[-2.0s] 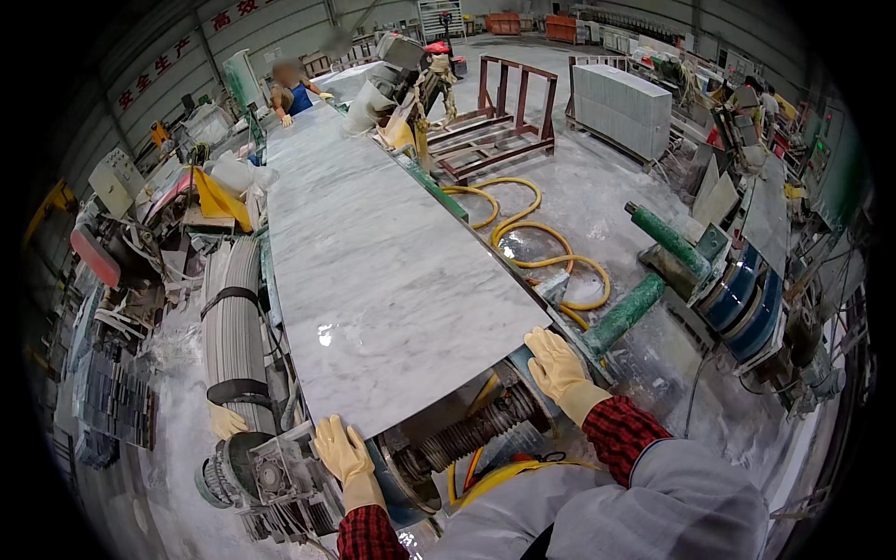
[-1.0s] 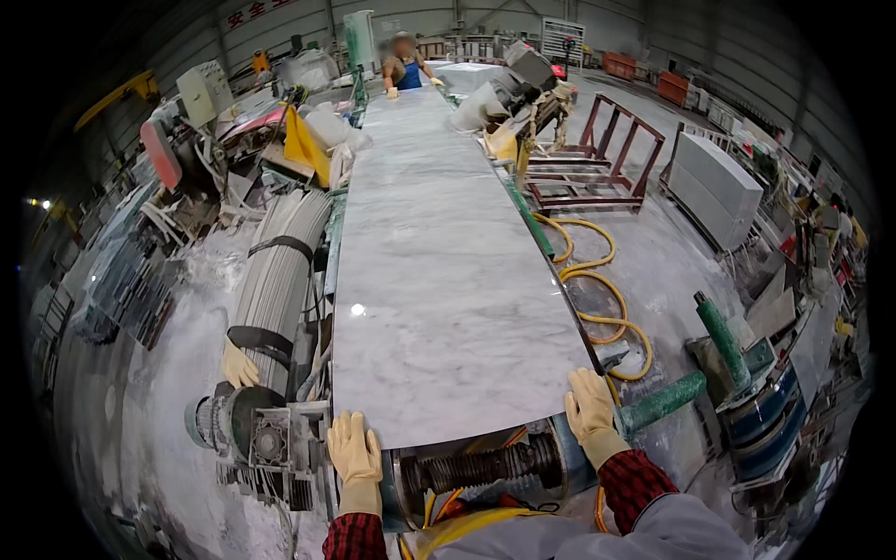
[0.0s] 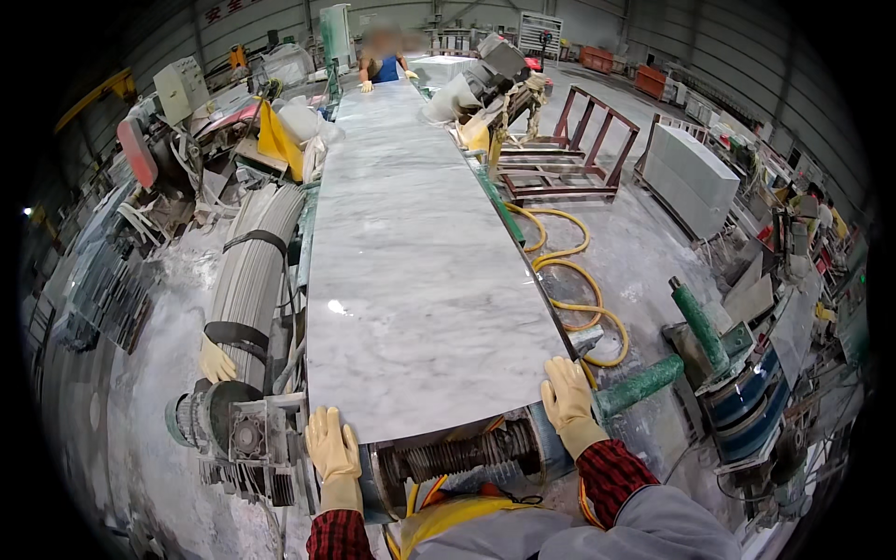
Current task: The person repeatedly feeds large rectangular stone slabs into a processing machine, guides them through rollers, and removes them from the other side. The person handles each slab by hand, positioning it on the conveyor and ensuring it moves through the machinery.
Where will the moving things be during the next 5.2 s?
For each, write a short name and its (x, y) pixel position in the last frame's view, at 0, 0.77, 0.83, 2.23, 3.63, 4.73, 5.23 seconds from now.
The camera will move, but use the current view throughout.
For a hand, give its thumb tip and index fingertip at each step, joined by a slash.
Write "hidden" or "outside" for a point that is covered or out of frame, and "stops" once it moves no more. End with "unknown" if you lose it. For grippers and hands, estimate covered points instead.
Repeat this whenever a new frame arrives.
left hand: (346, 428)/(333, 410) (347, 432)/(334, 413) (347, 432)/(334, 413) (344, 440)/(334, 422) (353, 445)/(341, 429) stops
right hand: (547, 383)/(550, 366) (549, 386)/(551, 370) (549, 387)/(552, 370) (552, 393)/(554, 377) (564, 392)/(565, 376) stops

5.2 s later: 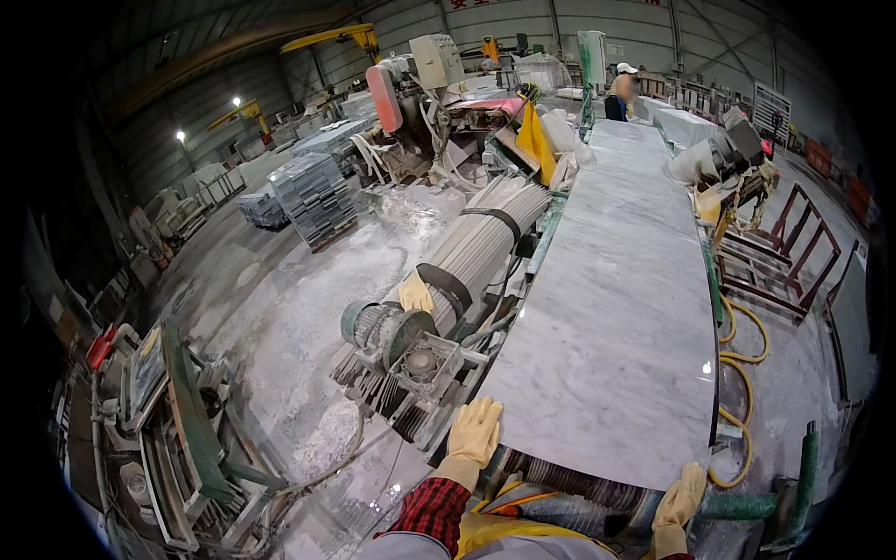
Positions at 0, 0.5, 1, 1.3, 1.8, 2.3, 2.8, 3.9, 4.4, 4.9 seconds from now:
white marble slab: (606, 389) (609, 398) (605, 402) (601, 409) (579, 458) (582, 478) (639, 497) hidden hidden hidden
left hand: (498, 425)/(499, 406) (490, 434)/(490, 418) (486, 436)/(485, 415) (492, 429)/(494, 405) (468, 482)/(479, 452) (575, 421)/(566, 407) (555, 424)/(543, 401) (738, 559)/outside (757, 558)/(741, 557) outside
right hand: (681, 482)/(690, 468) (675, 491)/(683, 475) (619, 511)/(621, 499) (600, 473)/(588, 476) (581, 520)/(566, 521) (562, 538)/(541, 547) (535, 548)/(542, 540) unknown

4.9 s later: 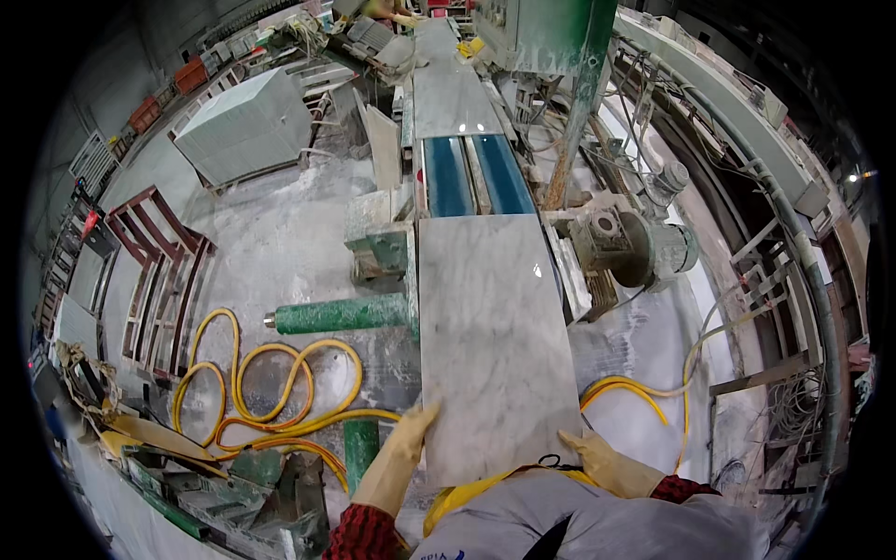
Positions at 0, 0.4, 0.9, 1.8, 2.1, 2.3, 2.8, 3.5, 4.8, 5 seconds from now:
white marble slab: (496, 339) (488, 241) (486, 214) (472, 188) (471, 183) (474, 179) (445, 182) stops
left hand: (439, 410)/(444, 410) (434, 367)/(437, 374) (439, 354)/(455, 370) (436, 306)/(450, 321) (436, 302)/(450, 316) (438, 300)/(451, 311) (420, 306)/(439, 319) outside outside outside
right hand: (567, 455)/(552, 426) (542, 358)/(544, 343) (544, 340)/(526, 365) (540, 293)/(522, 316) (538, 290)/(521, 311) (540, 289)/(523, 309) (532, 269)/(529, 294) (429, 424)/(445, 443) outside outside

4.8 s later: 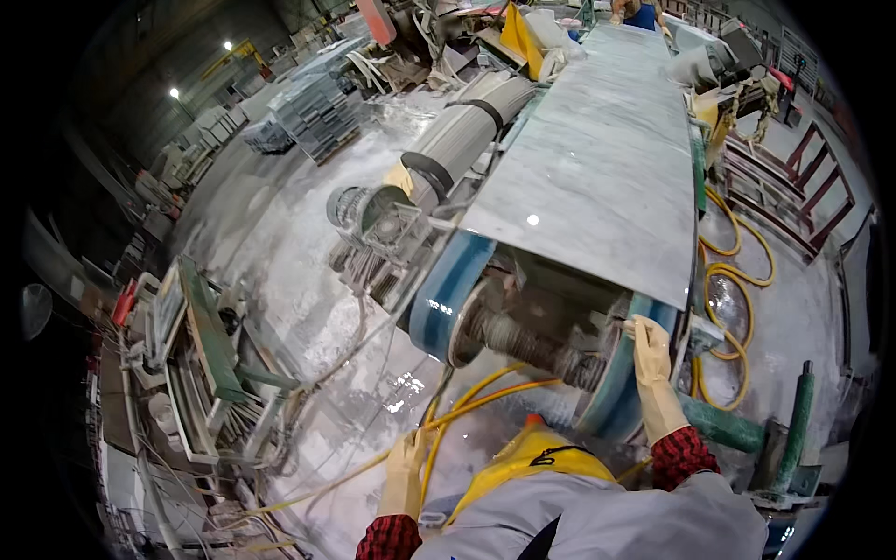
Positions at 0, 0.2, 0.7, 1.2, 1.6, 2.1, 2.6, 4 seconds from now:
left hand: (424, 433)/(425, 434) (410, 407)/(409, 403) (462, 295)/(453, 264) (486, 260)/(487, 237) (485, 258)/(483, 235) (482, 262)/(482, 239) (480, 263)/(481, 239) (492, 262)/(489, 241)
right hand: (638, 321)/(633, 317) (648, 300)/(658, 285) (642, 304)/(651, 286) (651, 314)/(661, 295) (646, 316)/(660, 296) (655, 317)/(664, 298) stops

